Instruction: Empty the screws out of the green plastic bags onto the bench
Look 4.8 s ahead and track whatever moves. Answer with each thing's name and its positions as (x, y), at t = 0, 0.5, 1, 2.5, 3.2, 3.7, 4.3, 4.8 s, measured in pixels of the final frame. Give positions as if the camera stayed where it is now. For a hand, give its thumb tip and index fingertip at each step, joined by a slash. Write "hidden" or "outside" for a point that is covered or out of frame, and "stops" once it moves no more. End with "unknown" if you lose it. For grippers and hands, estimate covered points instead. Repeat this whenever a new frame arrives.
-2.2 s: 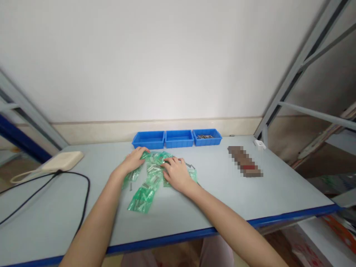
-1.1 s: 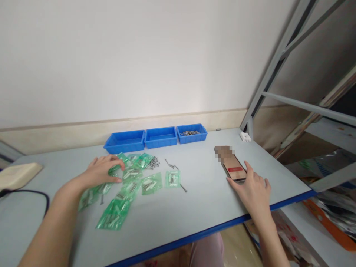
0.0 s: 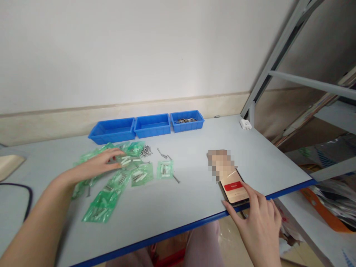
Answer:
smartphone: (229, 177) (228, 177) (228, 177) (225, 144) (224, 151) stops
green bag of screws: (127, 160) (132, 161) (132, 161) (125, 164) (120, 156) (108, 158) (93, 160) (89, 159)
left hand: (123, 163)/(125, 155) (123, 164)/(130, 157) (126, 162)/(124, 163) (117, 162)/(120, 162) (112, 155)/(114, 155) (103, 159)/(103, 153) (91, 152)/(89, 154) (81, 150)/(79, 150)
right hand: (228, 201)/(244, 185) (228, 201)/(244, 184) (228, 200)/(245, 183) (228, 153)/(239, 144) (145, 152)/(142, 150) (151, 155)/(150, 155) (150, 156)/(150, 155) (132, 196)/(122, 168)

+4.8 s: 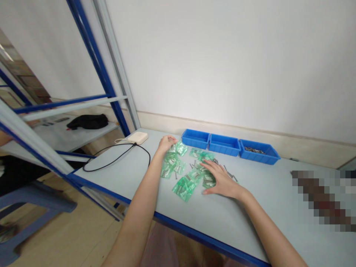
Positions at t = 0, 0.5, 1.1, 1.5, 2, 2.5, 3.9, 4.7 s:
green plastic bag: (209, 180) (210, 168) (224, 157) (216, 164) (214, 172) hidden (202, 173) (217, 173)
pale green plastic bag: (195, 176) (195, 176) (195, 176) (195, 176) (195, 176) (194, 166) (192, 176) (198, 176)
green bag of screws: (178, 149) (183, 153) (186, 152) (180, 151) (180, 151) hidden (177, 149) (173, 149)
left hand: (178, 142)/(175, 141) (183, 149)/(182, 146) (187, 148)/(186, 144) (197, 171)/(201, 161) (195, 170)/(194, 167) (193, 158)/(190, 159) (175, 150)/(179, 148) (199, 190)/(204, 177)
right hand: (205, 190)/(201, 165) (214, 170)/(206, 166) (226, 156)/(223, 153) (212, 164)/(207, 160) (211, 166)/(206, 164) (208, 176)/(205, 170) (205, 173)/(204, 165) (224, 182)/(219, 167)

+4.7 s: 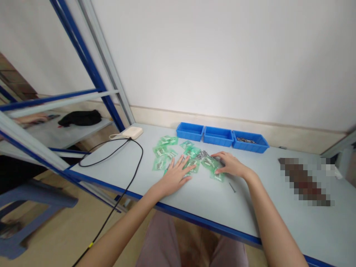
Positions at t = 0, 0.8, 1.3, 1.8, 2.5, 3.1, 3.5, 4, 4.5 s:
large green plastic bag: (175, 174) (156, 159) (154, 140) (154, 158) (153, 160) (152, 162) (152, 162) hidden hidden
green plastic bag: (210, 163) (207, 164) (203, 161) (212, 147) hidden hidden hidden hidden hidden
green bag of screws: (162, 162) (162, 162) (162, 162) (162, 162) (162, 162) (162, 162) (144, 150) (142, 151) (145, 149)
dark green plastic bag: (190, 149) (190, 149) (190, 149) (190, 149) (186, 147) (188, 146) (186, 144) (169, 149) (169, 149)
left hand: (192, 179)/(197, 166) (170, 159)/(179, 154) (156, 137)/(155, 139) (151, 146)/(153, 143) (166, 178)/(168, 162) (191, 170)/(193, 155) (156, 163)/(166, 156) (154, 155)/(160, 147) (163, 156)/(162, 145)
right hand: (215, 171)/(211, 157) (212, 174)/(206, 160) (210, 164)/(205, 163) (216, 148)/(212, 149) (182, 151)/(181, 140) (194, 157)/(191, 148) (195, 145)/(198, 147) (182, 148)/(179, 144) (186, 146)/(183, 148)

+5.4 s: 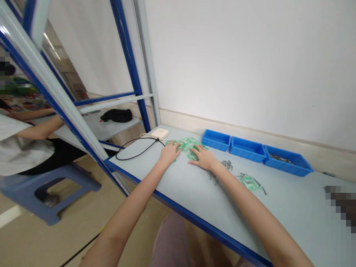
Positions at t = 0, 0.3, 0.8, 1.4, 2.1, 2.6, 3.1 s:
small green plastic bag: (250, 182) (250, 182) (250, 182) (250, 182) (248, 182) (240, 159) (190, 142)
green bag of screws: (172, 148) (171, 143) (171, 142) (170, 142) (177, 142) stops
green bag of screws: (188, 143) (188, 141) (188, 141) (180, 140) (191, 141) (191, 141) hidden
dark green plastic bag: (192, 154) (192, 150) (197, 145) (188, 143) hidden hidden hidden
left hand: (180, 149)/(180, 144) (186, 153)/(187, 144) (183, 145)/(185, 143) (188, 152)/(188, 151) (196, 157)/(193, 157) (207, 168)/(204, 166) (203, 166)/(204, 164)
right hand: (190, 160)/(191, 150) (197, 155)/(192, 150) (201, 147)/(197, 142) (185, 141)/(181, 137) (256, 191)/(251, 181) (243, 160)/(238, 158) (191, 145)/(191, 144)

